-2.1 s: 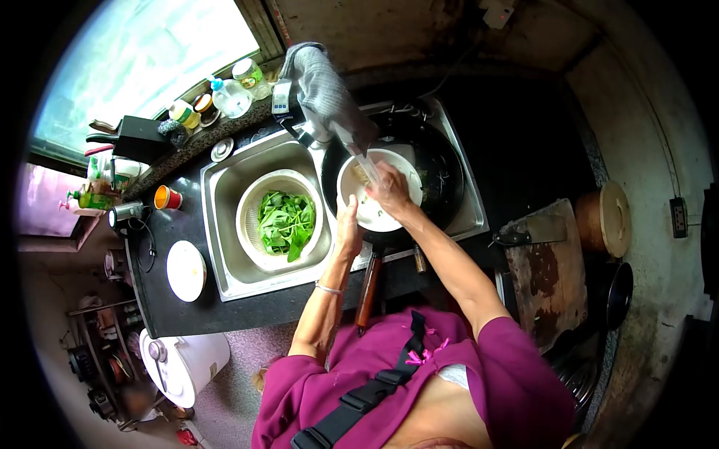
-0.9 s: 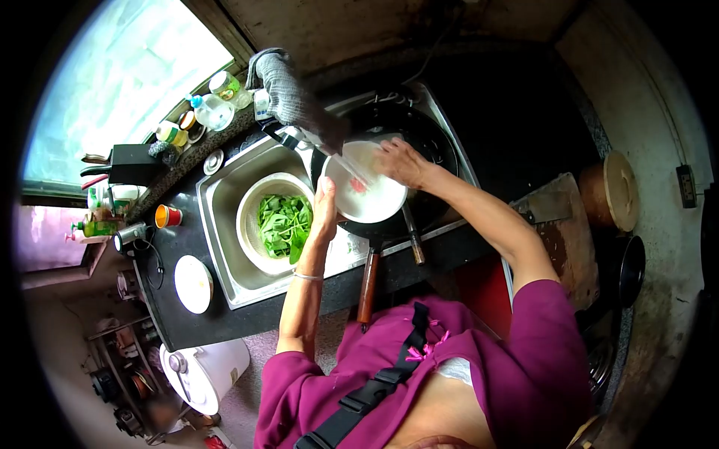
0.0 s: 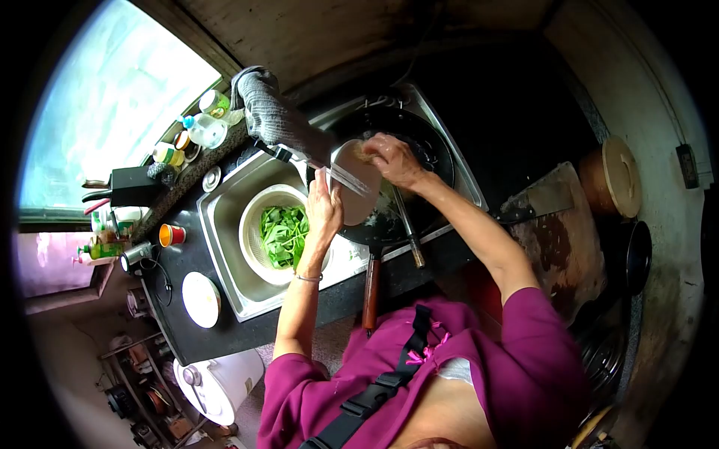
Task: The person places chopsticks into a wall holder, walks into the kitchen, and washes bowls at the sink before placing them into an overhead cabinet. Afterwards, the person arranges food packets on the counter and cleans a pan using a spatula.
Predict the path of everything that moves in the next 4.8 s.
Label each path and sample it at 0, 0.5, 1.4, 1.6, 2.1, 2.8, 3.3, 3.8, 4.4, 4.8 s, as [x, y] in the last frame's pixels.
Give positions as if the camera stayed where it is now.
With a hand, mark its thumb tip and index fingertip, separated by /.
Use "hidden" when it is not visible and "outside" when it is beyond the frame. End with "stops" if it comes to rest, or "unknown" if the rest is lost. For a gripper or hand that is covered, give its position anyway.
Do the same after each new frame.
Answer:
white bowl with red flower pattern: [355, 182] [355, 189] [358, 176] [363, 174] [359, 184] [355, 184] [351, 176] [355, 184] [371, 176] [341, 180]
yellowish dish scrubbing rag: [363, 152] [372, 183] [379, 180] [380, 183] [385, 189] [376, 172] [348, 208] [374, 199] [352, 201] [336, 203]
left hand: [339, 181]/[324, 166] [329, 184]/[321, 169] [326, 184]/[337, 177] [328, 185]/[348, 179] [331, 187]/[342, 184] [327, 193]/[338, 187] [323, 191]/[327, 187] [316, 174]/[342, 168] [334, 185]/[348, 180] [341, 192]/[344, 181]
right hand: [374, 160]/[369, 153] [373, 187]/[372, 185] [380, 186]/[380, 183] [337, 202]/[341, 206] [395, 191]/[390, 192] [390, 180]/[381, 179] [360, 215]/[355, 210] [379, 201]/[381, 195] [370, 130]/[375, 140] [350, 205]/[340, 194]

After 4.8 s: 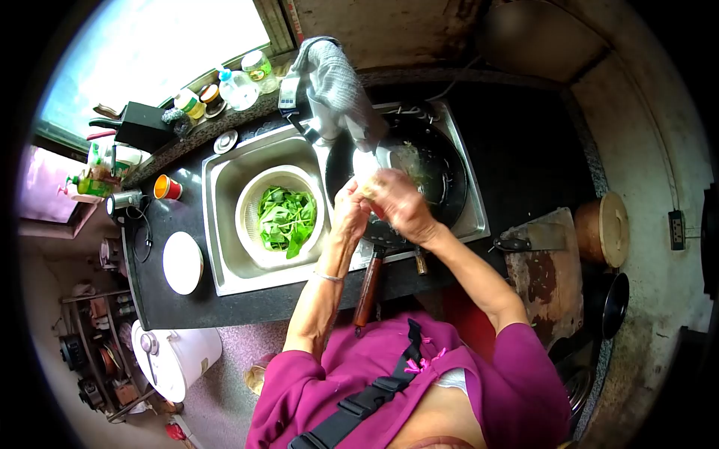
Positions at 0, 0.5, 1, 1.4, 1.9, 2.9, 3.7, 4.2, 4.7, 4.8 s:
white bowl with red flower pattern: [372, 172] [384, 195] [366, 174] [372, 180] [373, 186] [375, 193] [384, 200] [362, 181] [360, 192] [365, 188]
yellowish dish scrubbing rag: [366, 191] [387, 153] [383, 189] [406, 169] [402, 154] [386, 152] hidden hidden [393, 197] [389, 193]
left hand: [369, 183]/[373, 174] [365, 190]/[368, 182] [353, 180]/[357, 171] [356, 186]/[361, 177] [334, 188]/[350, 181] [343, 193]/[351, 187] [366, 203]/[372, 197] [345, 195]/[353, 184] [332, 192]/[346, 188] [332, 190]/[344, 184]
right hand: [379, 197]/[373, 184] [394, 153]/[389, 155] [383, 201]/[386, 181] [412, 174]/[410, 163] [411, 159]/[404, 151] [393, 153]/[383, 146] [375, 157]/[377, 158] [363, 213]/[348, 198] [391, 215]/[387, 196] [405, 199]/[404, 180]

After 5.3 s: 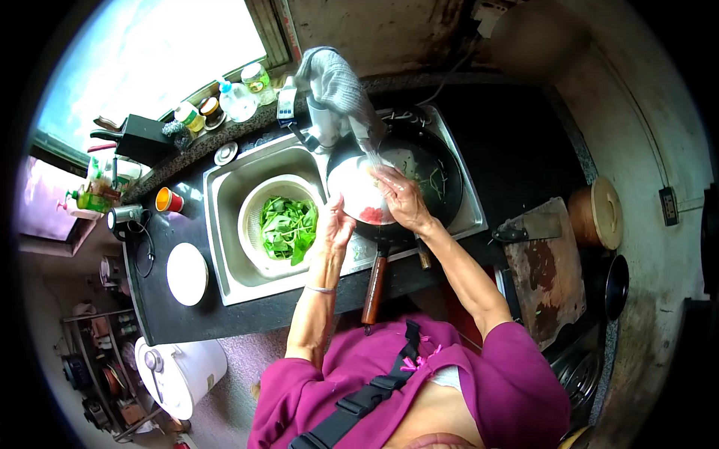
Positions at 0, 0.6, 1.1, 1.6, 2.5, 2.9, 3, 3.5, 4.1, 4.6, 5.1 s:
white bowl with red flower pattern: [363, 190] [355, 190] [373, 200] [357, 213] [244, 244] [188, 251] [173, 258] [144, 291] [160, 296] stops
white bowl with red flower pattern: [188, 274] [188, 274] [188, 274] [188, 274] [188, 274] [188, 274] [188, 274] [188, 274] [188, 274] [190, 273] [204, 254]
yellowish dish scrubbing rag: [374, 175] [388, 188] [394, 176] [399, 166] hidden hidden hidden [299, 142] [300, 176] [333, 211] [415, 200]
left hand: [335, 190]/[345, 184] [330, 196]/[338, 186] [338, 207]/[345, 198] [341, 210]/[344, 209] [245, 287]/[246, 284] [193, 293]/[193, 289] [179, 296]/[179, 294] [155, 308]/[155, 309] [175, 313]/[171, 311] [190, 296]/[197, 292] [207, 283]/[207, 271]
right hand: [384, 180]/[374, 168] [393, 195]/[385, 177] [378, 158]/[365, 159] [399, 165]/[396, 160] [285, 136]/[296, 132] [284, 135]/[289, 131] [288, 133]/[293, 131] [283, 133]/[294, 124] [296, 160]/[298, 156] [335, 191]/[330, 194] [426, 185]/[414, 185]

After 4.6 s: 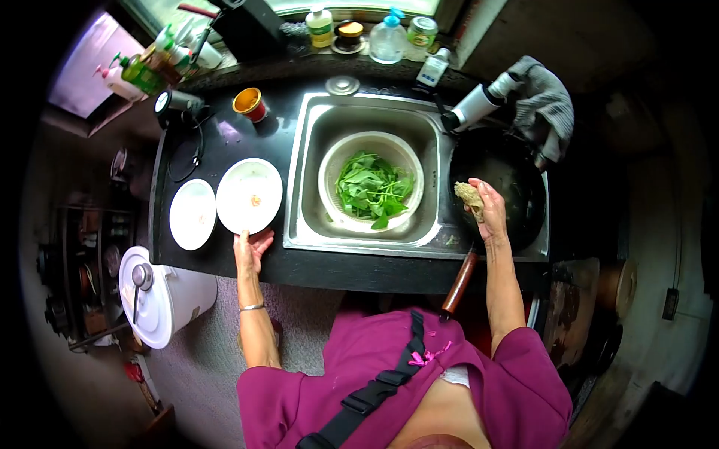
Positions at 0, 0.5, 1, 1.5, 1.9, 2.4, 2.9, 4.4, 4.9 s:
white bowl with red flower pattern: [249, 196] [291, 181] [509, 201] [509, 203] [504, 202] [497, 200] [498, 189] [488, 190] [494, 196]
yellowish dish scrubbing rag: [469, 199] [530, 220] [528, 239] [525, 240] [517, 239] [505, 240] [539, 216] hidden hidden
black faucet lever: [444, 113] [444, 113] [444, 113] [444, 113] [448, 107] [450, 107] [459, 112] stops
left hand: [245, 224]/[250, 221] [287, 217]/[287, 203] [498, 215]/[493, 202] [458, 132]/[423, 118] [462, 121]/[450, 107] [461, 126]/[449, 102] [489, 182]/[488, 184] [476, 175]/[476, 176] [481, 187]/[482, 192]
right hand: [481, 183]/[470, 182] [544, 212]/[533, 208] [531, 218]/[517, 220] [531, 225]/[521, 220] [524, 222]/[515, 220] [514, 223]/[504, 219] [547, 203]/[538, 204] [488, 217]/[483, 214] [492, 209]/[490, 202]

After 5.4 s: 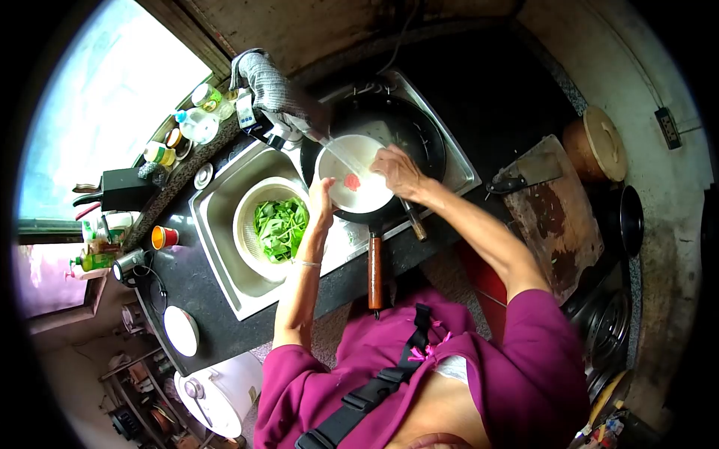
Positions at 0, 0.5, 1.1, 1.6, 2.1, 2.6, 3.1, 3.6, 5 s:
white bowl with red flower pattern: [355, 174] [356, 171] [349, 166] [342, 169] [342, 166] [345, 159] [346, 167] stops
yellowish dish scrubbing rag: [380, 166] [382, 166] [341, 188] [366, 185] [367, 173] [365, 164] [364, 155] [366, 172] hidden
left hand: [330, 179]/[335, 177] [330, 178]/[336, 173] [326, 179]/[332, 177] [322, 184]/[328, 176] [317, 174]/[320, 171] [328, 178]/[331, 178] [317, 172]/[324, 169] [327, 165]/[324, 162] [329, 165]/[335, 163]
right hand: [377, 169]/[378, 173] [392, 172]/[381, 169] [354, 199]/[346, 198] [366, 187]/[362, 188] [373, 183]/[360, 185] [339, 188]/[339, 191] [379, 165]/[367, 167] [356, 176]/[352, 169] [333, 141]/[330, 137]

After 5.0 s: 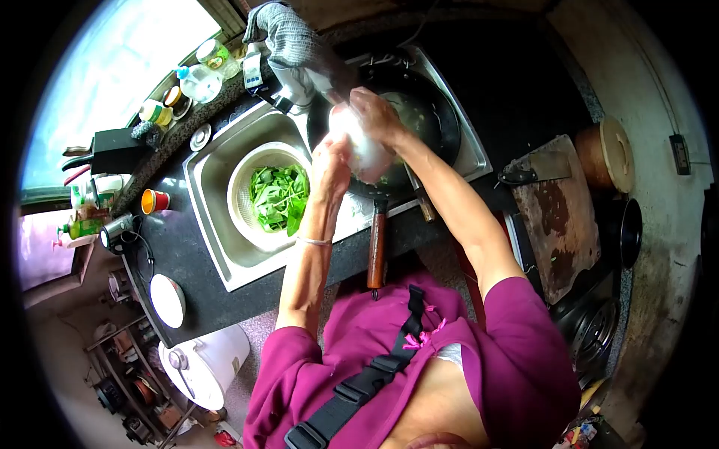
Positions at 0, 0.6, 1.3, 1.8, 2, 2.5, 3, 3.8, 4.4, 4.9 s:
white bowl with red flower pattern: [359, 143] [342, 134] [335, 153] [330, 159] [332, 159] [338, 158] [344, 158] [347, 164] [330, 189] [158, 307]
yellowish dish scrubbing rag: hidden [364, 151] [376, 159] hidden hidden hidden hidden [420, 135] [437, 150] [381, 195]
black faucet lever: [273, 99] [273, 99] [273, 99] [261, 91] [263, 96] [269, 98] [268, 91] [275, 103] stops
left hand: [342, 133]/[348, 131] [326, 141]/[336, 134] [312, 160]/[319, 149] [338, 157]/[338, 148] [336, 149]/[341, 143] [337, 146]/[340, 138] [333, 150]/[338, 142] [298, 169]/[314, 160] [299, 197]/[304, 181] [171, 319]/[166, 307]
right hand: [349, 108]/[344, 103] [362, 165]/[361, 145] [367, 156]/[371, 148] [258, 101]/[252, 86] [254, 98]/[253, 88] [255, 107]/[260, 107] [257, 96]/[255, 92] [413, 93]/[404, 93] [420, 121]/[415, 117] [366, 169]/[359, 163]

